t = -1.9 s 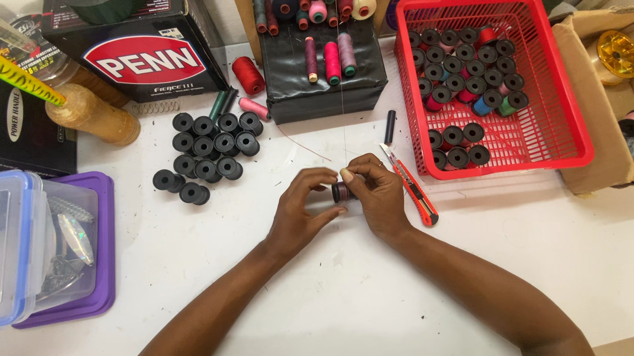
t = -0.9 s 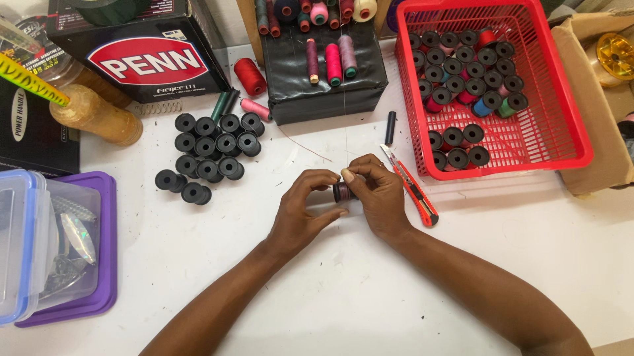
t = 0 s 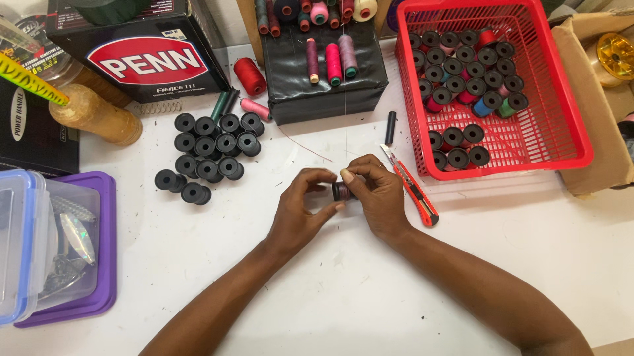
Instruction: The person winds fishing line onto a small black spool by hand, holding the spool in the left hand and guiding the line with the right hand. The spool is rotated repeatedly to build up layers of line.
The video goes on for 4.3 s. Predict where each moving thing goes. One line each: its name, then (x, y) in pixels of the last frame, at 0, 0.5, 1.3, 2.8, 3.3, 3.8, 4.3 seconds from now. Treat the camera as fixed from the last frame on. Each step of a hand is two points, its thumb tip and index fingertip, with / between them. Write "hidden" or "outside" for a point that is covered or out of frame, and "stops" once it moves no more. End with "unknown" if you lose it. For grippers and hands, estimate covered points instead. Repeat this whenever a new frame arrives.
left hand: (342, 204)/(329, 177) (339, 203)/(332, 183) (336, 203)/(338, 190) (334, 203)/(332, 201) (349, 214)/(327, 171) (340, 207)/(333, 186) (342, 210)/(335, 185)

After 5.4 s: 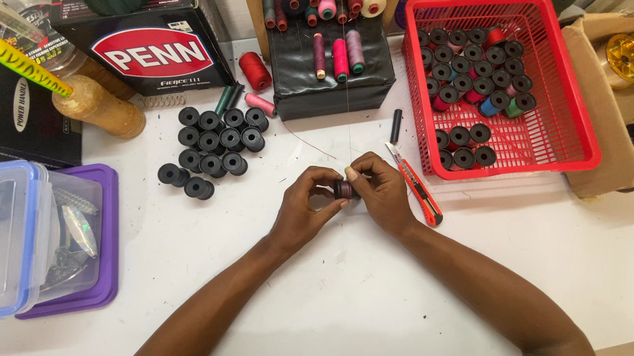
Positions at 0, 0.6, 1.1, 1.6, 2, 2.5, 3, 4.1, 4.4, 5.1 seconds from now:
left hand: (347, 201)/(335, 178) (343, 203)/(339, 187) (342, 204)/(342, 187) (346, 200)/(337, 180) (345, 202)/(339, 185) (348, 202)/(337, 177) (345, 203)/(339, 186) (346, 203)/(337, 177) (343, 200)/(336, 178) (344, 202)/(333, 196)

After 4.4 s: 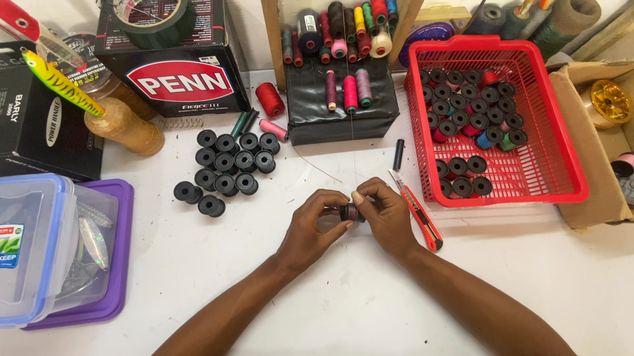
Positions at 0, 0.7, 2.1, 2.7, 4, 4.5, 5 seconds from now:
left hand: (349, 223)/(344, 202) (350, 225)/(341, 219) (351, 222)/(342, 220) (352, 221)/(343, 219) (351, 224)/(347, 220) (353, 227)/(343, 209) (348, 223)/(343, 213)

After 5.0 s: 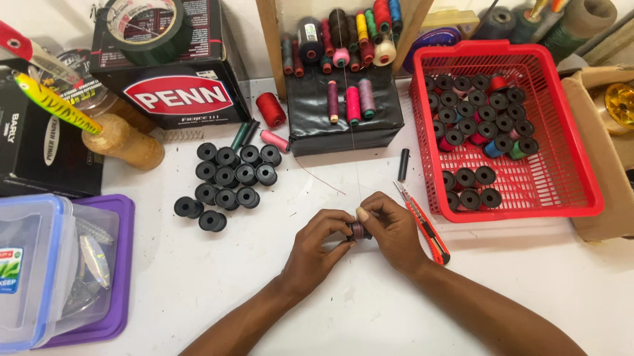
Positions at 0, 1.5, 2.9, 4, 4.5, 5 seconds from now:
small black spool with pink line: (359, 230) (360, 231) (360, 233) (358, 229) (359, 217) (358, 210)
left hand: (352, 242)/(347, 232) (355, 244)/(351, 228) (354, 244)/(352, 235) (354, 240)/(351, 228) (364, 225)/(348, 198) (360, 218)/(350, 201)
right hand: (359, 213)/(358, 219) (364, 212)/(363, 217) (359, 213)/(360, 219) (360, 210)/(359, 216) (363, 199)/(363, 206) (363, 195)/(364, 202)

